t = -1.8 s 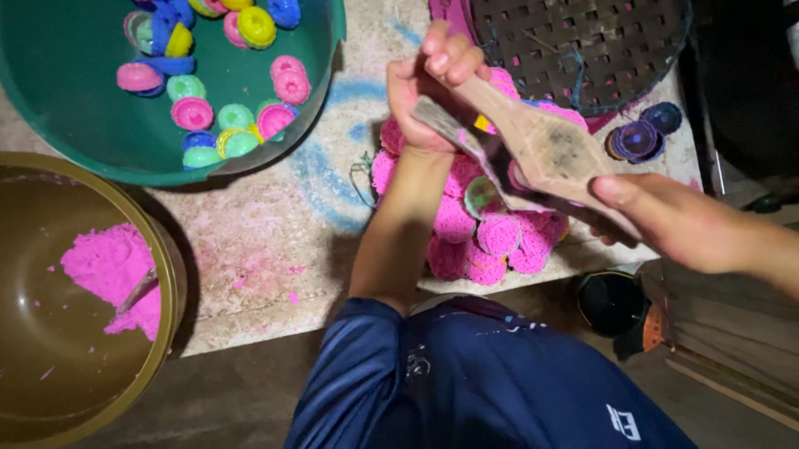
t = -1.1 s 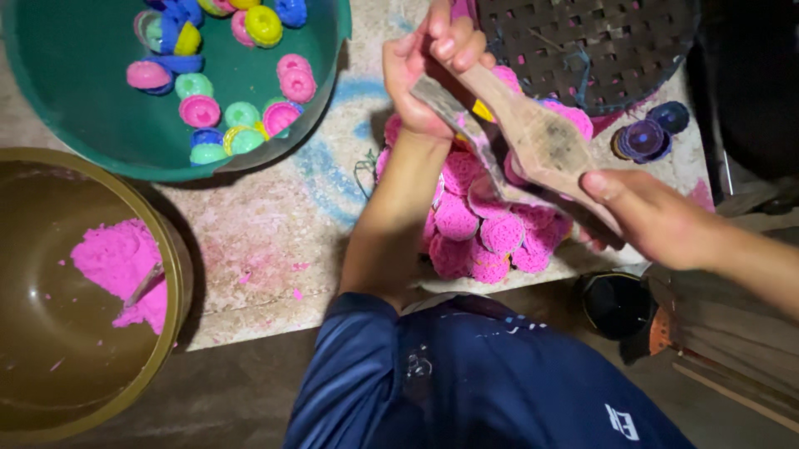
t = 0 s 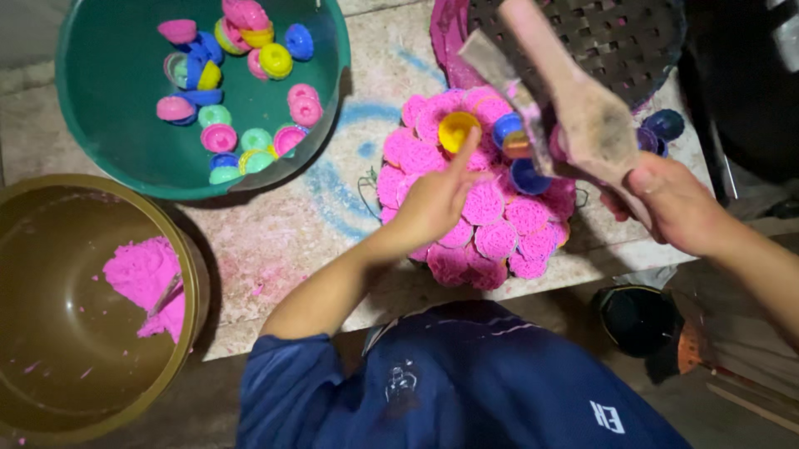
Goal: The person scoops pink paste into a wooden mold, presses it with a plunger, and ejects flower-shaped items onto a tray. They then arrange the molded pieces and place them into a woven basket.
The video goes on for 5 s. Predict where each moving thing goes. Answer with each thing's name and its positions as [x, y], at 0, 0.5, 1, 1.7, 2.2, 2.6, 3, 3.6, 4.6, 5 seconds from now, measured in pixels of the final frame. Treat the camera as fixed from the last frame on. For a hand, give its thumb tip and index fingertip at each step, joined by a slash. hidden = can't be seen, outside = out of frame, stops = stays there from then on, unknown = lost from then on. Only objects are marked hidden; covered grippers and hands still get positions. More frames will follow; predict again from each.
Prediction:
wooden press with brass tube: [581, 127] [669, 146] [598, 177] [585, 134] [589, 125] [597, 122] [612, 110] [653, 93] [727, 186] [729, 191]
left hand: [475, 185]/[481, 140] [464, 194]/[474, 179] [495, 42]/[576, 30] [486, 24]/[511, 55] [493, 19]/[518, 47] [502, 19]/[525, 43] outside/[547, 15] [521, 150]/[534, 111] [525, 192]/[515, 182] [531, 185]/[525, 173]
right hand: [638, 171]/[603, 187] [734, 220]/[643, 198] [662, 193]/[613, 229] [641, 152]/[638, 198] [648, 143]/[650, 194] [656, 140]/[660, 194] [668, 131]/[663, 172] [699, 133]/[664, 166] [754, 248]/[673, 237] [751, 252]/[677, 237]

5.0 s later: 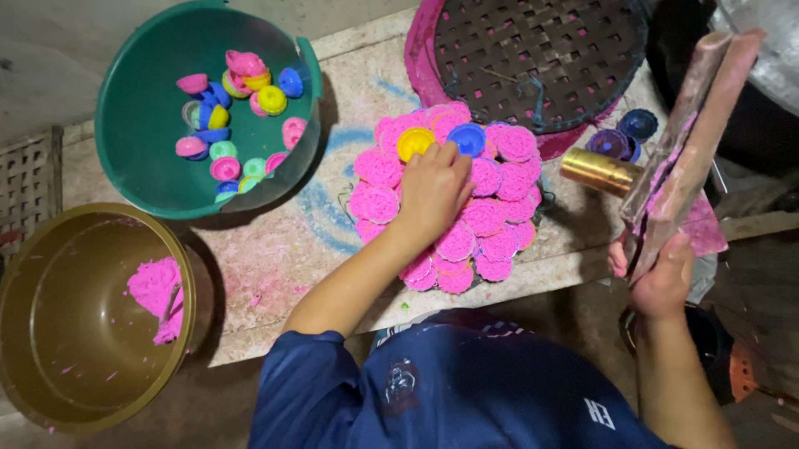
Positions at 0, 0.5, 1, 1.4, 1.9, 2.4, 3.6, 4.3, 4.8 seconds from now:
wooden press with brass tube: [665, 178] [666, 184] [656, 194] [643, 190] [379, 348] [196, 433] [62, 384] [91, 349] [44, 359]
thin dough spatula: [170, 303] [170, 303] [170, 303] [170, 303] [170, 303] [170, 303] [200, 314] hidden hidden
left hand: [472, 187]/[465, 176] [471, 199]/[471, 192] [468, 183]/[469, 175] [476, 179]/[472, 167] [470, 348]/[449, 340] [196, 408]/[202, 402] [78, 363]/[51, 369] [125, 349]/[85, 332] [80, 353]/[27, 334]
right hand: [690, 237]/[628, 230] [687, 243]/[627, 238] [680, 249]/[620, 241] [668, 246]/[613, 240] [439, 347]/[435, 292] [168, 431]/[222, 392] [202, 313]/[196, 310] [83, 350]/[90, 337] [63, 348]/[62, 340]

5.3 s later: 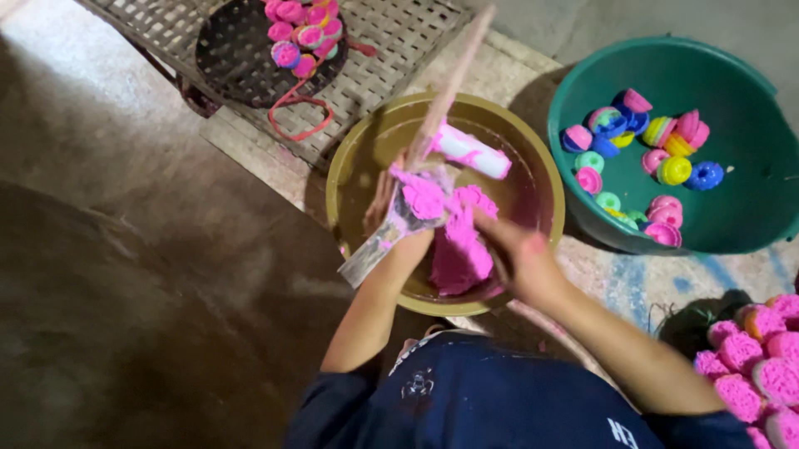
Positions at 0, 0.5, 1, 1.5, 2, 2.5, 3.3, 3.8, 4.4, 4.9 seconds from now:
wooden press with brass tube: [418, 185] [407, 175] [581, 253] outside outside outside outside outside outside outside
thin dough spatula: [496, 259] [480, 253] [478, 257] stops
left hand: [432, 195]/[408, 155] [423, 183]/[364, 150] [530, 293]/[539, 303] outside/[752, 444] outside outside outside outside outside outside
right hand: [485, 252]/[470, 206] [483, 254]/[473, 227] [710, 249]/[681, 162] outside outside outside outside outside outside outside

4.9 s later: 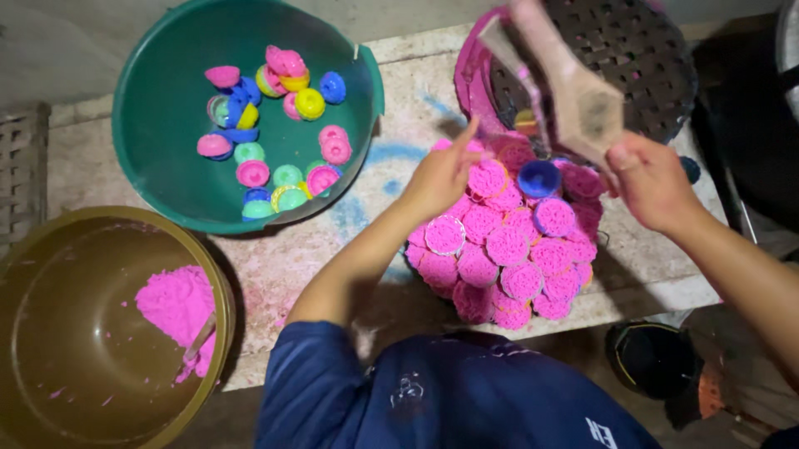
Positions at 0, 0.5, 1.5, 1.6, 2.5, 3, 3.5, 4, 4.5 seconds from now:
wooden press with brass tube: [572, 110] [661, 146] [713, 180] [710, 181] [723, 195] [735, 203] [716, 210] [542, 191] [488, 172]
small blue mold cup: [539, 178] [539, 178] [539, 178] [539, 178] [539, 178] [544, 179] [465, 211] stops
left hand: [478, 162]/[479, 125] [480, 203]/[461, 186] [489, 202]/[504, 192] [488, 205]/[505, 196] [483, 171]/[481, 161] [534, 198]/[565, 160] [466, 235]/[476, 177] [448, 172]/[466, 123] [391, 109]/[406, 126]
right hand: [614, 149]/[602, 174] [707, 201]/[625, 199] [748, 254]/[661, 226] [748, 255]/[658, 231] [761, 273]/[665, 228] [779, 280]/[684, 223] [763, 281]/[671, 230] [606, 218]/[561, 244] [540, 176]/[563, 213]

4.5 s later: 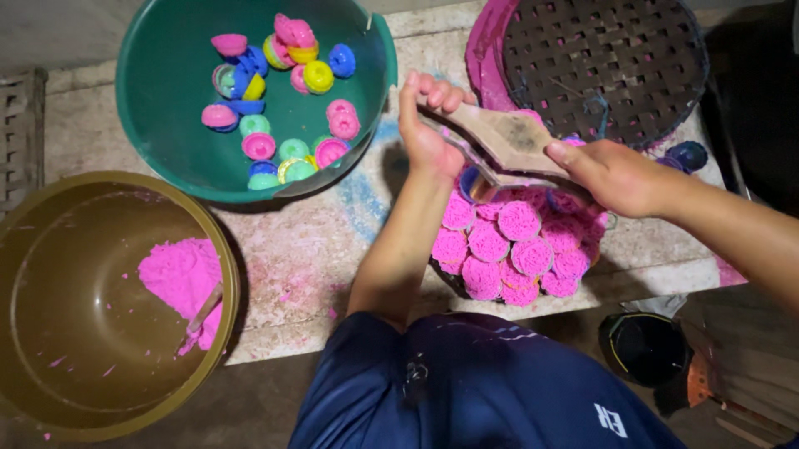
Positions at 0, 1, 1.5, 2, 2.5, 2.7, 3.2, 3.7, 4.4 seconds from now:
wooden press with brass tube: [506, 143] [497, 139] [535, 143] [613, 141] [681, 193] [695, 206] [715, 232] [723, 236] [687, 203]
left hand: [409, 75]/[424, 93] [418, 67]/[422, 88] [448, 129]/[477, 139] [471, 206]/[485, 189] [482, 212]/[482, 204] [480, 200]/[482, 192] [480, 207]/[480, 199] [481, 212]/[479, 204] [456, 179]/[474, 142]
right hand: [558, 148]/[577, 188] [539, 149]/[545, 168] [586, 159]/[582, 180] [663, 178]/[612, 201] [723, 253]/[641, 250] [732, 263]/[640, 264] [751, 286]/[657, 272] [753, 290]/[658, 275] [721, 265]/[634, 257]

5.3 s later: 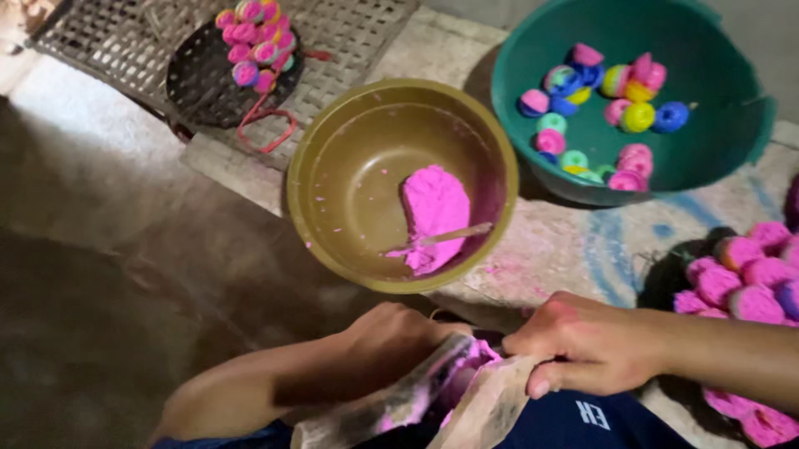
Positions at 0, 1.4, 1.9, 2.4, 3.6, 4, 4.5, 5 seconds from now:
wooden press with brass tube: [456, 389] [336, 231] [361, 213] [386, 224] [380, 190] [345, 194] [308, 182] [472, 209]
thin dough spatula: [449, 234] hidden [453, 216] [404, 219] [414, 175] [386, 192] [422, 207] hidden
left hand: [438, 369]/[469, 346] [369, 218]/[343, 197] [377, 213]/[348, 180] [397, 242]/[397, 209] [392, 198]/[360, 152] [365, 203]/[353, 178] [329, 191]/[317, 174] [449, 270]/[480, 254]
right hand: [530, 395]/[538, 377] [441, 245]/[429, 246] [463, 223]/[433, 217] [445, 246]/[417, 226] [437, 200]/[431, 194] [445, 202]/[430, 188] [474, 215]/[449, 198] [537, 161]/[481, 117]

